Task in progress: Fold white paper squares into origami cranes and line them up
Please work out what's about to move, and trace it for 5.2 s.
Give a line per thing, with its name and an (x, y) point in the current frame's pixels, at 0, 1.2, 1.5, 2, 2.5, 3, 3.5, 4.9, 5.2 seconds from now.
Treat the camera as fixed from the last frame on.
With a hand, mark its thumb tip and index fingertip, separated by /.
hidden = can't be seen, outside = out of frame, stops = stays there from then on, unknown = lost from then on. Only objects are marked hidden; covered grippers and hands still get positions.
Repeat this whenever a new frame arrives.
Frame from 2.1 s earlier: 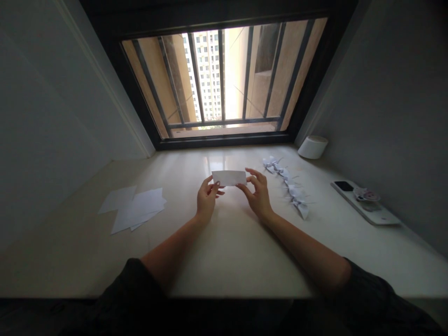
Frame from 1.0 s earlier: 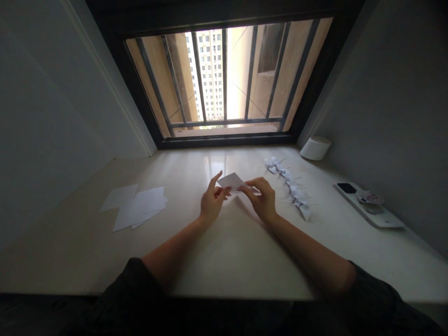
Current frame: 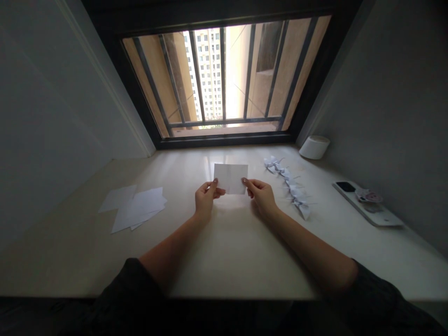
left hand: (217, 180)/(219, 187) (223, 184)/(215, 177) (223, 184)/(216, 178) (226, 186)/(225, 183) (227, 186)/(226, 183) (228, 187)/(228, 184) (226, 185)/(226, 184) (231, 190)/(232, 191) (231, 189)/(232, 192)
right hand: (245, 179)/(244, 189) (243, 182)/(251, 180) (243, 182)/(251, 181) (244, 181)/(253, 182) (242, 182)/(245, 175) (233, 191)/(234, 192) (239, 186)/(236, 190) (237, 188)/(235, 192) (240, 183)/(239, 189)

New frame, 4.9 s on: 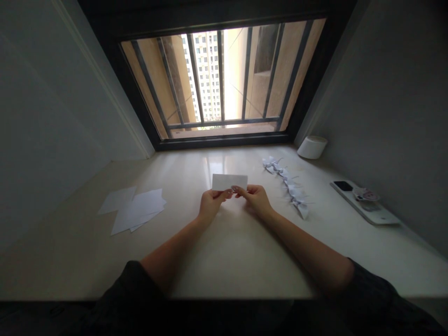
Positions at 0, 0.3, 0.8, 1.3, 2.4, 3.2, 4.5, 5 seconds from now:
white paper square: (230, 182) (229, 183) (230, 183) (230, 184) (229, 187) (224, 184) (220, 183) (225, 184)

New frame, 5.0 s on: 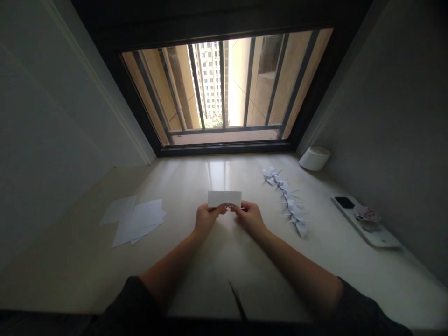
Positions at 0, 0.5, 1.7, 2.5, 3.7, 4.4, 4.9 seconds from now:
white paper square: (225, 199) (227, 197) (235, 198) (228, 195) (226, 200) (229, 195) (228, 195)
left hand: (226, 205)/(225, 208) (217, 199)/(230, 207) (227, 199)/(227, 192) (218, 193)/(220, 196) (215, 193)/(211, 188) (221, 195)/(219, 187) (223, 199)/(219, 187)
right hand: (230, 205)/(230, 208) (235, 201)/(235, 207) (239, 199)/(238, 202) (239, 200)/(240, 197) (243, 196)/(241, 188) (238, 201)/(237, 189) (238, 202)/(237, 189)

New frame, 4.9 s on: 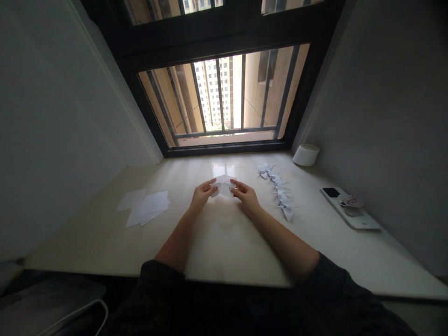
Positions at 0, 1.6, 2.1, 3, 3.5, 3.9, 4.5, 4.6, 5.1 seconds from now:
right hand: (231, 190)/(231, 180) (229, 191)/(230, 181) (229, 190)/(232, 181) (225, 193)/(227, 184) (224, 194)/(224, 186) (224, 193)/(223, 187) (227, 192)/(227, 192) (229, 189)/(229, 189) (233, 188)/(230, 182)

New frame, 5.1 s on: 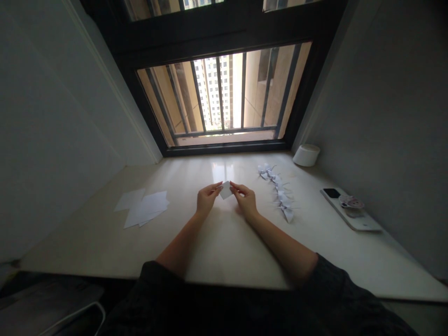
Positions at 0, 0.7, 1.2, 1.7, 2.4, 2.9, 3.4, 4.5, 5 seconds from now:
white paper square: (225, 190) (225, 190) (226, 190) (226, 191) (230, 190) (231, 191) (228, 190) (230, 193) (231, 201)
left hand: (223, 189)/(222, 183) (224, 190)/(223, 183) (223, 190)/(221, 184) (223, 190)/(223, 187) (225, 191)/(225, 192) (225, 192)/(226, 193) (224, 190)/(225, 192) (227, 193)/(228, 197) (229, 197)/(229, 200)
right hand: (233, 188)/(230, 182) (231, 190)/(228, 182) (230, 190)/(228, 181) (231, 190)/(228, 181) (226, 193)/(230, 191) (226, 194)/(229, 195) (233, 187)/(230, 194) (232, 189)/(232, 188) (230, 193)/(230, 194)

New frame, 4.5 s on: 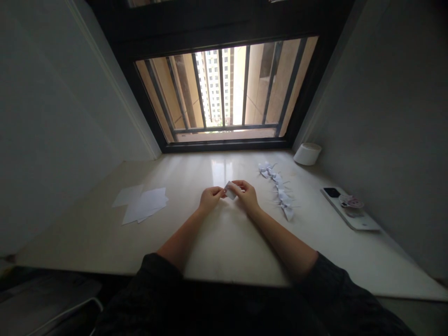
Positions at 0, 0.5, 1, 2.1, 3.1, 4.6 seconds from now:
left hand: (227, 190)/(227, 195) (229, 195)/(229, 198) (230, 195)/(230, 199) (227, 190)/(228, 194) (223, 187)/(223, 196) (223, 186)/(223, 185)

